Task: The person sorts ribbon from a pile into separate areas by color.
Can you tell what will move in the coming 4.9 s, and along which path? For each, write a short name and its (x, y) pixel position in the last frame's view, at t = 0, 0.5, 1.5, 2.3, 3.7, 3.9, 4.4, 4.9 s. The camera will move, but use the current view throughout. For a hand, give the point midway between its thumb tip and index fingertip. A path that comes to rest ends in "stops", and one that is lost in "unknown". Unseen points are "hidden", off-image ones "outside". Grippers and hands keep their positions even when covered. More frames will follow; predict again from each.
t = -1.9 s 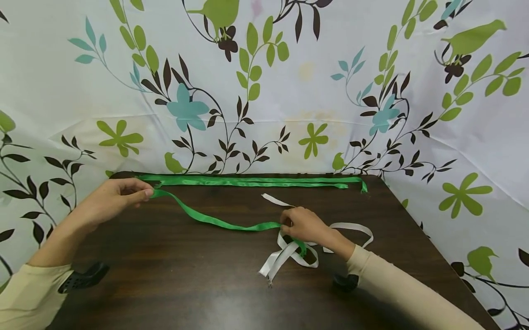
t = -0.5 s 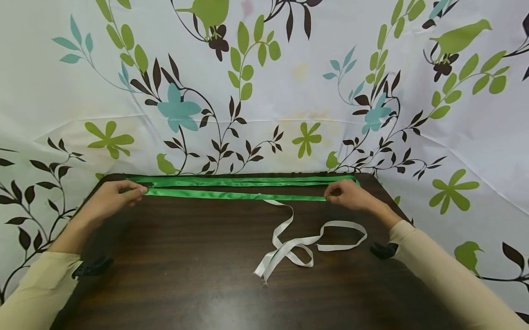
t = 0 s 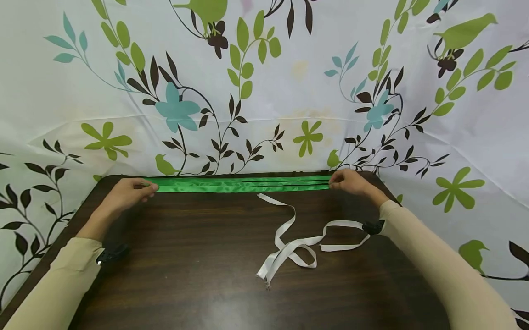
white ribbon: (325, 230) (325, 230) (325, 230) (297, 242) (284, 249) (275, 249) (258, 260) (259, 248)
white ribbon: (295, 258) (295, 258) (295, 258) (295, 258) (291, 267) (287, 268) (279, 275) (246, 271)
left hand: (150, 188) (158, 190) (156, 173) (203, 197) (261, 257) (263, 258) (241, 267) (206, 268)
right hand: (330, 186) (328, 184) (323, 194) (293, 245) (279, 258) (270, 257) (256, 268) (270, 250)

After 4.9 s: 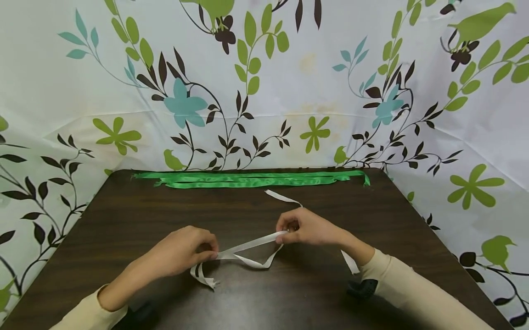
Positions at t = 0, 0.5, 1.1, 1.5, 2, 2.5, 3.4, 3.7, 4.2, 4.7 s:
white ribbon: (264, 240) (248, 240) (219, 237) (214, 234) (222, 223) (225, 213) (241, 202) stops
white ribbon: (252, 264) (222, 262) (200, 259) (195, 255) (195, 245) stops
left hand: (212, 260) (173, 265) (140, 252) (131, 249) (130, 233) (128, 219) (145, 205) (149, 203) (147, 201) (164, 202)
right hand: (276, 243) (297, 233) (308, 232) (317, 228) (331, 221) (336, 213) (335, 199) (332, 198) (332, 200) (320, 198)

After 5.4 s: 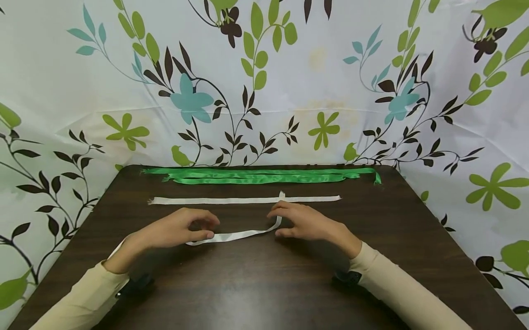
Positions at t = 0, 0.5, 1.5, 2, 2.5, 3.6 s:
white ribbon: (207, 239) (215, 242) (253, 247) (249, 232) (251, 204) (256, 203)
left hand: (211, 234) (212, 249) (251, 249) (236, 241) (205, 210) (167, 204)
right hand: (270, 229) (272, 236) (266, 246) (291, 221) (317, 208) (346, 202)

